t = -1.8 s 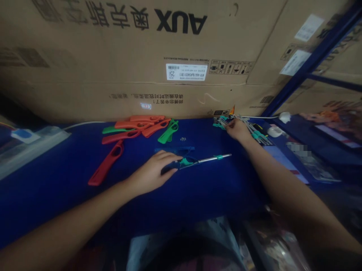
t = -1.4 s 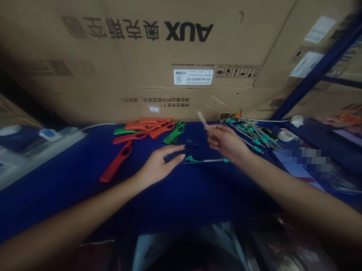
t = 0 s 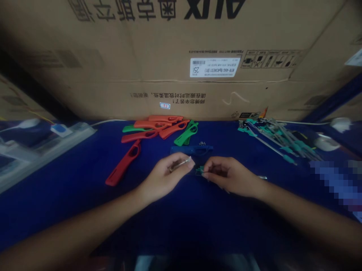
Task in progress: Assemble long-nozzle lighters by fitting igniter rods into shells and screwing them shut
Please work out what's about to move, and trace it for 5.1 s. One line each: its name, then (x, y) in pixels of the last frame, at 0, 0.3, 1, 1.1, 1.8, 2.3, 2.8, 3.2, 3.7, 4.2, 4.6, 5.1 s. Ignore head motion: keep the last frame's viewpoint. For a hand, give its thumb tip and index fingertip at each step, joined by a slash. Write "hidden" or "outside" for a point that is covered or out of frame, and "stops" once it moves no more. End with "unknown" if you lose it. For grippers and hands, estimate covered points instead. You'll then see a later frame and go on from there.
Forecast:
small clear gas tank: (182, 163) (183, 165) (187, 166) (187, 164) (190, 168) stops
left hand: (194, 164)/(193, 166) (193, 161)/(191, 172) (191, 167)/(197, 163) (193, 166)/(195, 160) (195, 169)/(197, 162) (195, 170)/(198, 164) (196, 172)/(199, 166) stops
right hand: (202, 176)/(206, 177) (204, 180)/(208, 181) (204, 177)/(206, 176) (204, 177)/(205, 173) (203, 169)/(204, 174) (203, 168)/(204, 173) (204, 169)/(204, 174) (204, 170)/(204, 175) (203, 172)/(204, 176) (202, 173)/(205, 175) (202, 169)/(205, 171) (202, 168)/(204, 172)

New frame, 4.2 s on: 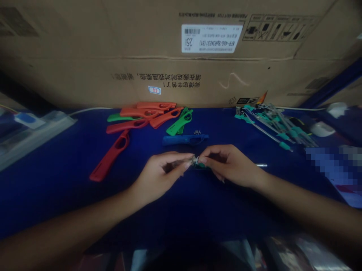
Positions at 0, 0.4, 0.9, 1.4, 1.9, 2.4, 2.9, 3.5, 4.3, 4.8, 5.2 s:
right hand: (196, 163)/(199, 165) (197, 160)/(200, 161) (197, 159)/(199, 162) (196, 160)/(199, 163) (200, 156)/(198, 162) (199, 155)/(200, 159) (197, 157)/(198, 162) (196, 157)/(200, 163) (197, 155)/(199, 160) (195, 162)/(198, 164) (207, 145)/(201, 154)

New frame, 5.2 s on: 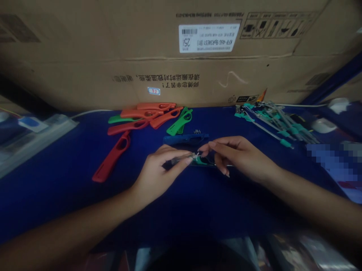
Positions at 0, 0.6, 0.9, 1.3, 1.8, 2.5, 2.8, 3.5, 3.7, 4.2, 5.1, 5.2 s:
left hand: (191, 161)/(194, 154) (191, 162)/(194, 154) (190, 163)/(193, 155) (190, 162)/(193, 155) (191, 161)/(195, 155) (191, 160)/(195, 154) (188, 160)/(192, 153) (182, 160)/(184, 158) (180, 157)/(183, 155) (183, 165)/(186, 162) stops
right hand: (207, 144)/(201, 153) (199, 158)/(200, 161) (198, 156)/(200, 161) (197, 160)/(199, 161) (196, 162)/(198, 162) (195, 157)/(198, 159) (208, 149)/(204, 149) (202, 164)/(192, 151) (201, 168)/(189, 153) (202, 165)/(190, 159) stops

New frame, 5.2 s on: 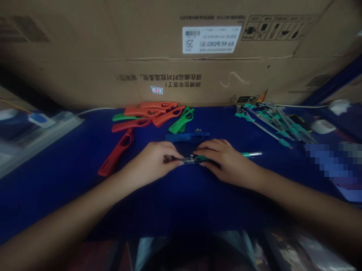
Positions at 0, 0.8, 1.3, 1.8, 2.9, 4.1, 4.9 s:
left hand: (183, 163)/(186, 160) (179, 158)/(180, 156) (187, 167)/(199, 162) (187, 169)/(201, 162) (187, 168)/(199, 162) (180, 162)/(182, 160) (177, 162)/(181, 157)
right hand: (202, 162)/(193, 155) (212, 158)/(204, 154) (211, 159)/(209, 160) (212, 159)/(208, 161) (213, 157)/(207, 158) (207, 162)/(197, 156) (213, 145)/(204, 143)

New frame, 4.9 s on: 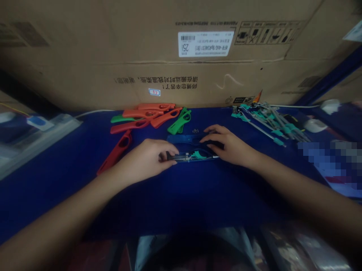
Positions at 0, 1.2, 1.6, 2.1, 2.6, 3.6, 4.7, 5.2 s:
blue lighter body with metal nozzle rod: (197, 157) (198, 155) (198, 156) (199, 157) (198, 157) (195, 158) (195, 155) (194, 148)
blue shell cover half: (186, 139) (189, 140) (189, 140) (190, 140) (194, 141) (188, 156) (189, 154) (188, 145)
left hand: (175, 162)/(178, 157) (186, 172)/(198, 160) (186, 172)/(199, 162) (186, 169)/(197, 160) (178, 151)/(186, 141) (179, 165)/(185, 154) (184, 161)/(185, 158) (182, 155)/(184, 141)
right hand: (210, 144)/(201, 144) (207, 158)/(205, 160) (206, 158)/(205, 160) (211, 144)/(201, 143) (210, 140)/(208, 140) (201, 162)/(197, 151) (203, 156)/(199, 154) (205, 148)/(201, 146)

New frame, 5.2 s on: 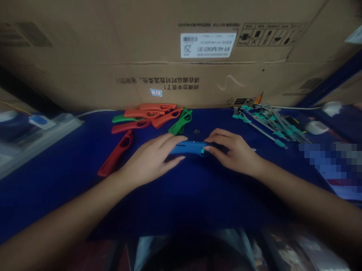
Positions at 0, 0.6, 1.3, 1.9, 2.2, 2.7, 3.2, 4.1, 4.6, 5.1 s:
blue lighter body with metal nozzle rod: (196, 149) (195, 159) (197, 150) (196, 157) (196, 152) (192, 145) (191, 145) (194, 151) (193, 162) (193, 156)
blue shell cover half: (189, 146) (189, 158) (188, 150) (187, 157) (187, 152) (182, 145) (182, 148) (183, 153) (184, 162) (183, 156)
left hand: (183, 156)/(186, 141) (188, 166)/(186, 156) (181, 157)/(180, 148) (181, 162)/(185, 155) (182, 159)/(181, 152) (175, 150)/(175, 141) (181, 155)/(181, 145) (186, 160)/(179, 163) (183, 168)/(183, 164) (186, 164)/(178, 166)
right hand: (206, 149)/(202, 146) (201, 165)/(191, 157) (209, 152)/(210, 151) (204, 162)/(206, 159) (207, 156)/(206, 152) (219, 147)/(217, 137) (217, 142)/(213, 139) (211, 153)/(208, 150) (208, 163)/(210, 166) (208, 156)/(210, 158)

